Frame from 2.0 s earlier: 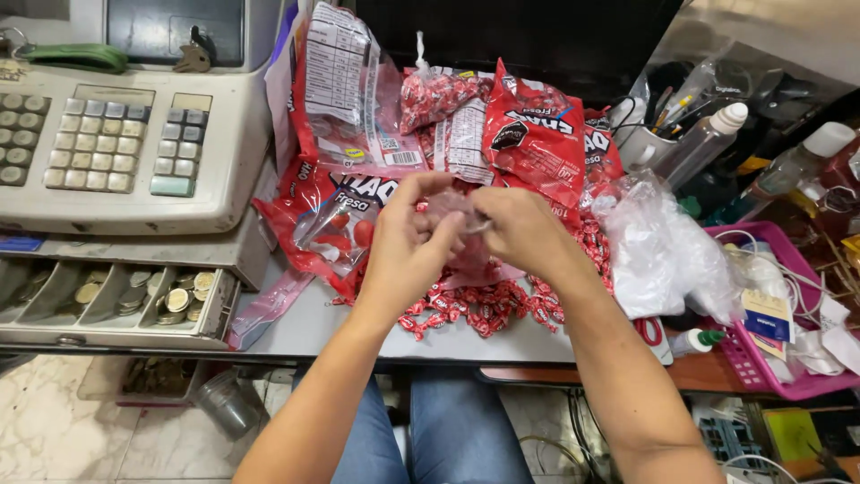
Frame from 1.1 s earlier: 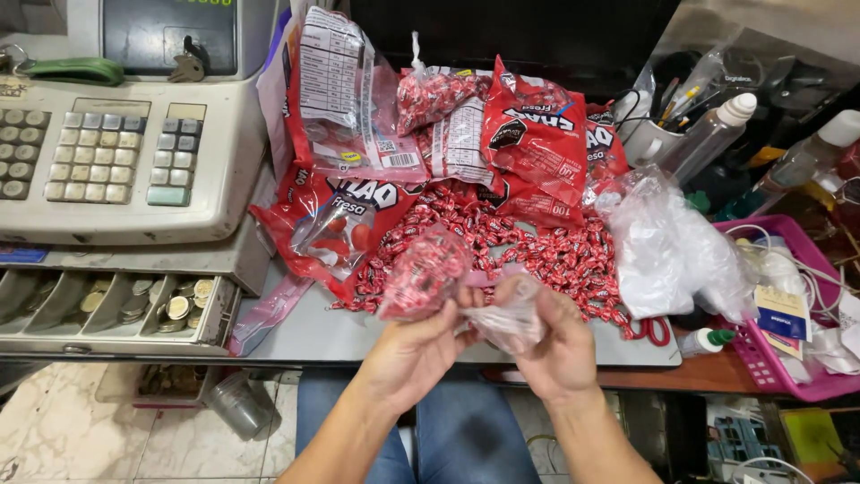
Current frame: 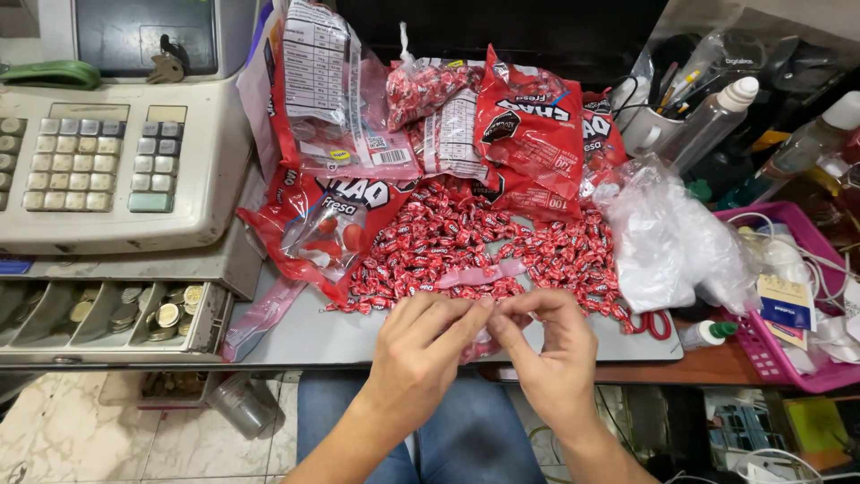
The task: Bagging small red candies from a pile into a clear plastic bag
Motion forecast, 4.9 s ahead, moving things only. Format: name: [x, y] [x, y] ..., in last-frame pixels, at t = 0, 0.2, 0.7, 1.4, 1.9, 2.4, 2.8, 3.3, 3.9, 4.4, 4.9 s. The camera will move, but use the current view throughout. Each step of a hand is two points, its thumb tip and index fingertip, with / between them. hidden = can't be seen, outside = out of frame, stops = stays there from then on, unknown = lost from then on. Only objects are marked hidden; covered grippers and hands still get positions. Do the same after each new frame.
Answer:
small clear bag filled with red candies: [481, 342] [484, 351] [471, 332] [492, 330] [481, 109] [470, 89] stops
bundle of empty plastic bags: [653, 247] [653, 247] [653, 247] [653, 247] [653, 247] [653, 247] [650, 215] [561, 237] [554, 224] [548, 242] [485, 280]
left hand: [475, 327]/[490, 299] [470, 325]/[492, 304] [466, 319]/[460, 320] [474, 325]/[482, 319] [433, 156]/[428, 124] [493, 222]/[497, 210] [551, 245]/[556, 240] [528, 246]/[544, 245] [523, 223]/[518, 223] [480, 231]/[481, 241] [481, 225]/[484, 232]
right hand: [497, 318]/[518, 309] [497, 322]/[534, 316] [478, 323]/[492, 319] [516, 305]/[515, 306] [460, 109]/[477, 93] [543, 210]/[543, 190] [638, 228]/[642, 206] [546, 266]/[580, 214] [578, 245]/[583, 214] [648, 247]/[637, 217] [465, 325]/[502, 222]

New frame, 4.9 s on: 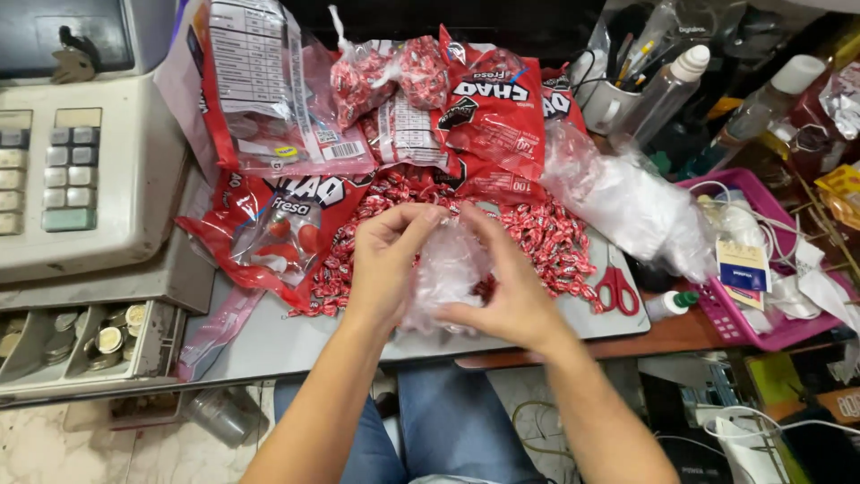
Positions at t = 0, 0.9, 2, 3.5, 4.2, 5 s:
bundle of empty plastic bags: [447, 273] [643, 182] [661, 141] stops
clear plastic bag: hidden [332, 236] [475, 287] [470, 283] [450, 365] [402, 262]
torn pink-red plastic strip: [454, 261] [454, 261] [454, 261] [454, 261] [454, 261] [470, 250]
left hand: [440, 216]/[444, 222] [185, 175]/[199, 174] [416, 299]/[413, 287] [415, 309]/[379, 281] [424, 337]/[412, 348] [359, 217]/[410, 202]
right hand: [432, 319]/[463, 210] [686, 182]/[661, 174] [547, 231]/[552, 222] [528, 262]/[569, 237] [487, 327]/[490, 329] [469, 285]/[462, 271]

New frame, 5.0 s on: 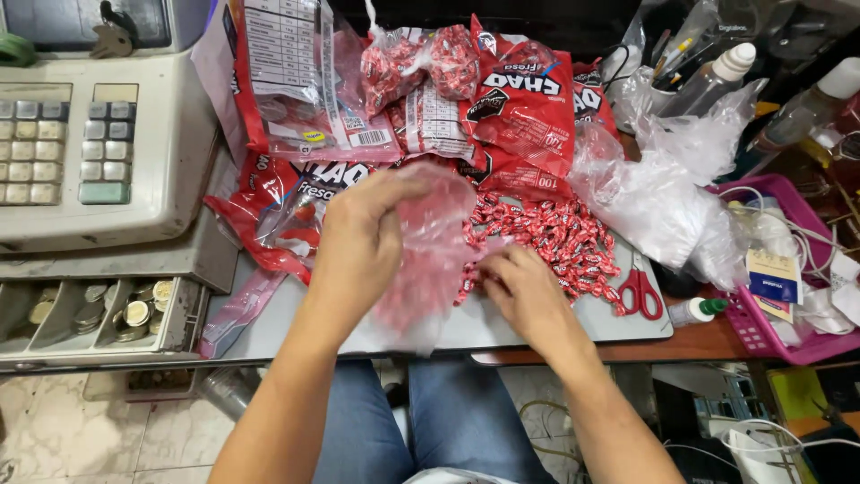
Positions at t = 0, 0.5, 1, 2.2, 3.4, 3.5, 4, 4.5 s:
clear plastic bag: [425, 255] [459, 180] [494, 241] [448, 215] [475, 140] [483, 138] [487, 158] [474, 150]
torn pink-red plastic strip: [489, 247] [504, 235] hidden hidden hidden hidden hidden hidden
left hand: [384, 209]/[436, 195] [454, 127]/[471, 114] [510, 174]/[540, 140] [496, 154]/[534, 115] [456, 108]/[501, 48] [460, 109]/[503, 51] [471, 136]/[515, 79] [458, 127]/[499, 66]
right hand: [487, 283]/[480, 268] [528, 234]/[527, 213] [526, 155]/[518, 151] [508, 133]/[513, 111] [547, 170]/[553, 150] [491, 262]/[495, 247] [546, 134]/[584, 136] [485, 243]/[495, 234]

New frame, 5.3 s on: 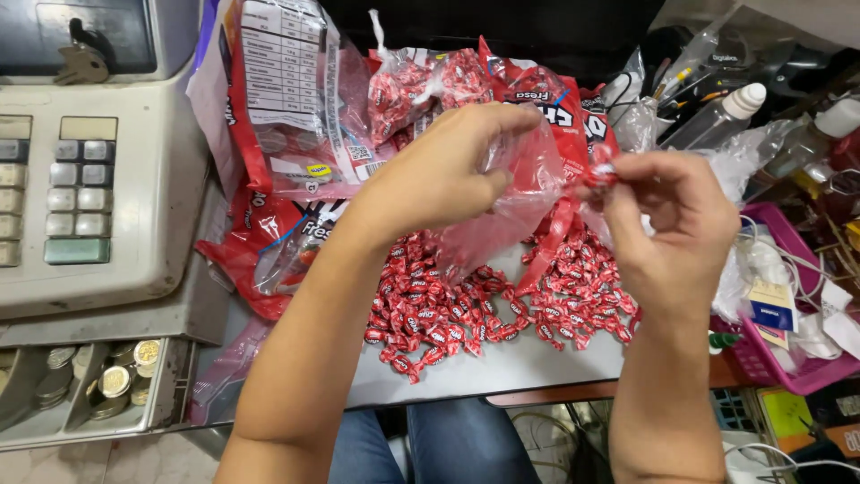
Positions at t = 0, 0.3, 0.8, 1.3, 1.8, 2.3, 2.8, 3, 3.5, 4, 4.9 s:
clear plastic bag: [508, 199] [499, 202] [478, 185] [461, 170] [468, 178] [467, 176] [464, 179] [465, 172] [473, 173] [468, 170] [465, 168]
a few red wrapped candies: [598, 172] [557, 132] hidden hidden hidden hidden hidden hidden hidden hidden hidden
a few red wrapped candies: hidden hidden hidden hidden hidden [505, 247] [520, 110] hidden hidden hidden hidden
left hand: [492, 178]/[541, 119] [494, 177]/[527, 109] [464, 157]/[502, 83] [443, 140]/[477, 76] [461, 157]/[496, 83] [450, 148]/[483, 77] [468, 152]/[493, 80] [454, 145]/[479, 72] [460, 152]/[493, 82] [449, 145]/[481, 70] [446, 145]/[483, 71]
right hand: [612, 178]/[621, 168] [563, 141]/[574, 100] [507, 244]/[496, 222] [507, 219]/[500, 212] [543, 118]/[547, 103] [493, 257]/[487, 242] [500, 120]/[499, 90] [520, 203]/[512, 184] [552, 177]/[568, 159] [499, 244]/[502, 237] [489, 226]/[469, 200]

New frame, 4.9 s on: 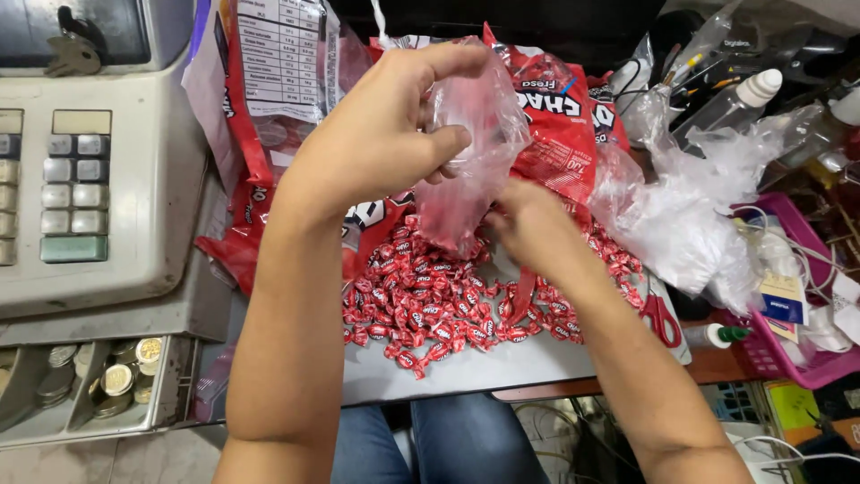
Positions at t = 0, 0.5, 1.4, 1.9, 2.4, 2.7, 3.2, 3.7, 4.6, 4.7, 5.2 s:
clear plastic bag: [470, 161] [473, 164] [463, 173] [465, 152] [465, 155] [457, 168] [458, 167] [465, 164] [452, 162] stops
a few red wrapped candies: hidden [545, 164] [512, 84] hidden hidden hidden hidden hidden hidden hidden hidden
a few red wrapped candies: hidden hidden hidden hidden [537, 180] [558, 79] [530, 79] [546, 48] outside [513, 14] hidden
left hand: [451, 137]/[488, 60] [460, 139]/[490, 62] [462, 132]/[486, 58] [448, 133]/[477, 51] [449, 132]/[479, 57] [459, 131]/[477, 56] [462, 137]/[489, 64] [474, 136]/[485, 51] [468, 126]/[484, 51] [467, 122]/[465, 38] [452, 119]/[465, 49]
right hand: [493, 220]/[473, 194] [551, 161]/[551, 141] [472, 110]/[480, 58] [471, 260]/[475, 233] [541, 191]/[521, 187] [545, 97]/[528, 97] [529, 100]/[499, 95] [508, 74]/[513, 63] outside/[471, 2] [491, 18]/[496, 37] [479, 111]/[468, 112]

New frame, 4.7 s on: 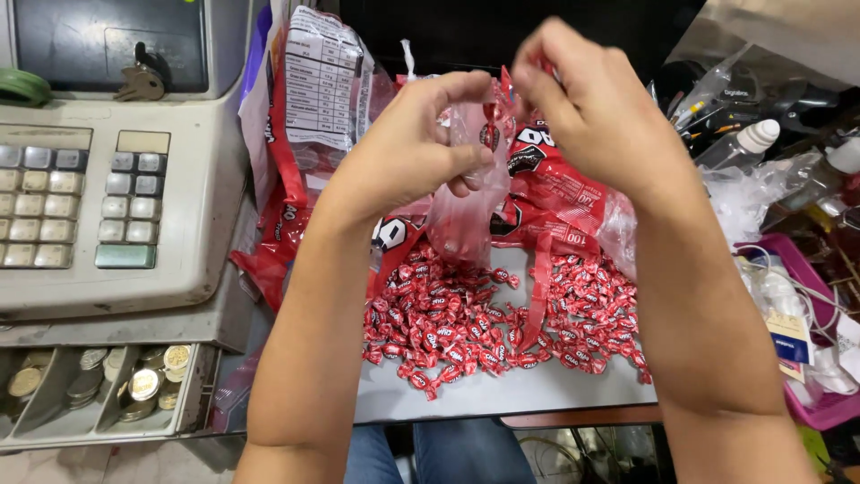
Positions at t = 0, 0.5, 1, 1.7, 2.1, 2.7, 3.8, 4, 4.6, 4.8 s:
clear plastic bag: [470, 191] [473, 188] [480, 189] [481, 178] [479, 177] [486, 190] [478, 189] [480, 174] [480, 176] [493, 185]
a few red wrapped candies: hidden hidden hidden hidden [516, 240] [543, 130] hidden hidden hidden hidden
a few red wrapped candies: hidden hidden hidden hidden hidden hidden hidden hidden [516, 255] [568, 127]
left hand: [493, 158]/[493, 84] [479, 154]/[493, 94] [490, 167]/[502, 95] [488, 162]/[497, 96] [482, 161]/[492, 92] [507, 177]/[516, 105] [484, 164]/[511, 113] [479, 157]/[500, 103] [484, 159]/[496, 96] [499, 174]/[517, 109]
right hand: [520, 70]/[523, 86] [503, 148]/[492, 148] [510, 10]/[468, 33] [482, 294]/[466, 275] [522, 246]/[514, 236] [547, 138]/[530, 120] [494, 89]/[501, 50] [483, 300]/[483, 283] [514, 254]/[510, 250] [551, 126]/[564, 115]

